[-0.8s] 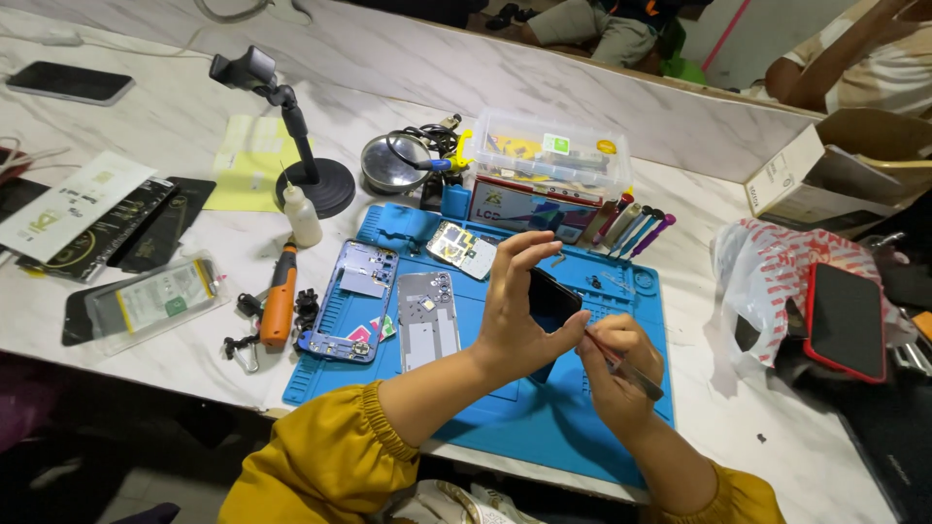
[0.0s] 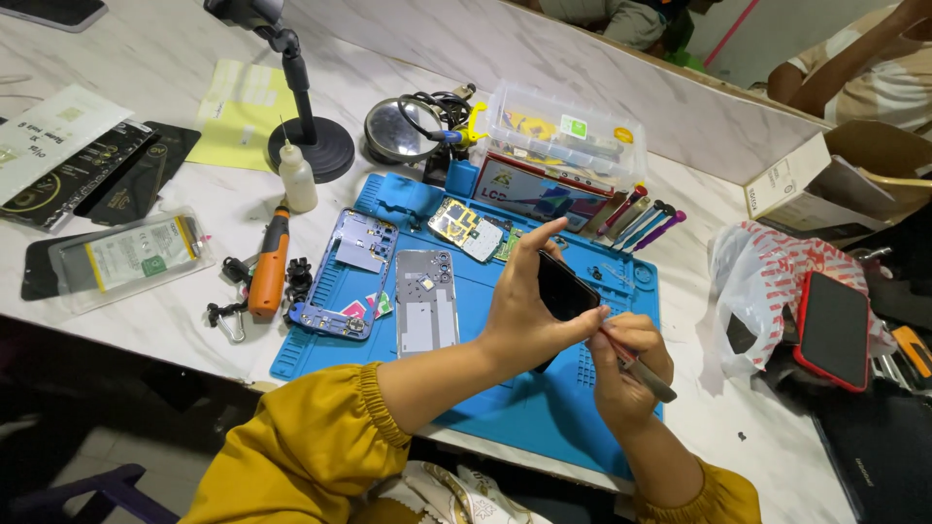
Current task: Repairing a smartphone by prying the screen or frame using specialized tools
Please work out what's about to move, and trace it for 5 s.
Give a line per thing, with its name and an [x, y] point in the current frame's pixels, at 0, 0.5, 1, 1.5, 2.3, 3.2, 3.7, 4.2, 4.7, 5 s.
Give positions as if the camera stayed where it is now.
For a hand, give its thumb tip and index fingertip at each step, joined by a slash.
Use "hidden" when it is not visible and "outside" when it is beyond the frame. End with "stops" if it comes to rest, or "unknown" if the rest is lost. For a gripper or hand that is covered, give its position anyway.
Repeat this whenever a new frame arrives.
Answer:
black smartphone screen assembly: [565, 298] [583, 323] [590, 324] [607, 341] [609, 341] [598, 341] [597, 340] [598, 346] stops
flat metal pry tool: [638, 368] [670, 356] [673, 352] [693, 420] [668, 435] [684, 443] [617, 431] [652, 433] [711, 406] [710, 376]
left hand: [603, 307]/[563, 223] [620, 339]/[598, 258] [616, 348]/[587, 240] [613, 372]/[616, 289] [623, 383]/[604, 336] [618, 371]/[595, 327] [616, 365]/[596, 333] [617, 371]/[596, 336] [618, 377]/[601, 340] [616, 378]/[596, 344]
right hand: [600, 333]/[608, 338] [630, 330]/[634, 333] [619, 326]/[627, 328] [644, 379]/[658, 385] [640, 404]/[652, 410] [658, 415]/[673, 416] [612, 403]/[607, 406] [644, 391]/[637, 386] [661, 377]/[668, 373] [669, 362]/[664, 356]

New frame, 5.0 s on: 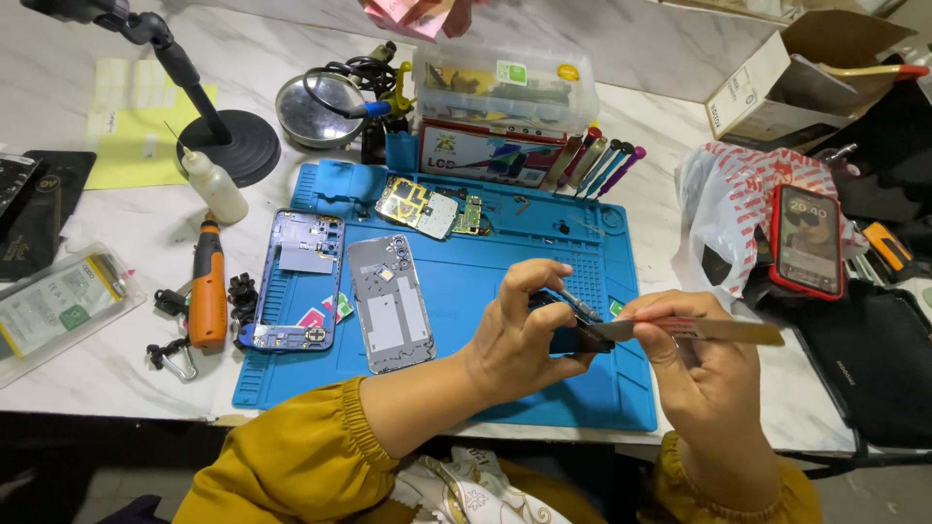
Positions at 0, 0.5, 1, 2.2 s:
black smartphone screen assembly: [572, 322] [572, 319] [557, 305] [533, 271]
flat metal pry tool: [687, 330] [683, 326] [656, 307] [613, 235]
pink banknotes: [419, 15] [419, 15] [419, 15] [507, 75]
left hand: [594, 343]/[567, 316] [591, 341]/[563, 310] [584, 320]/[539, 290] [566, 292]/[512, 242]
right hand: [644, 323]/[639, 315] [634, 325]/[629, 320] [603, 310]/[610, 295] [532, 66]/[543, 62]

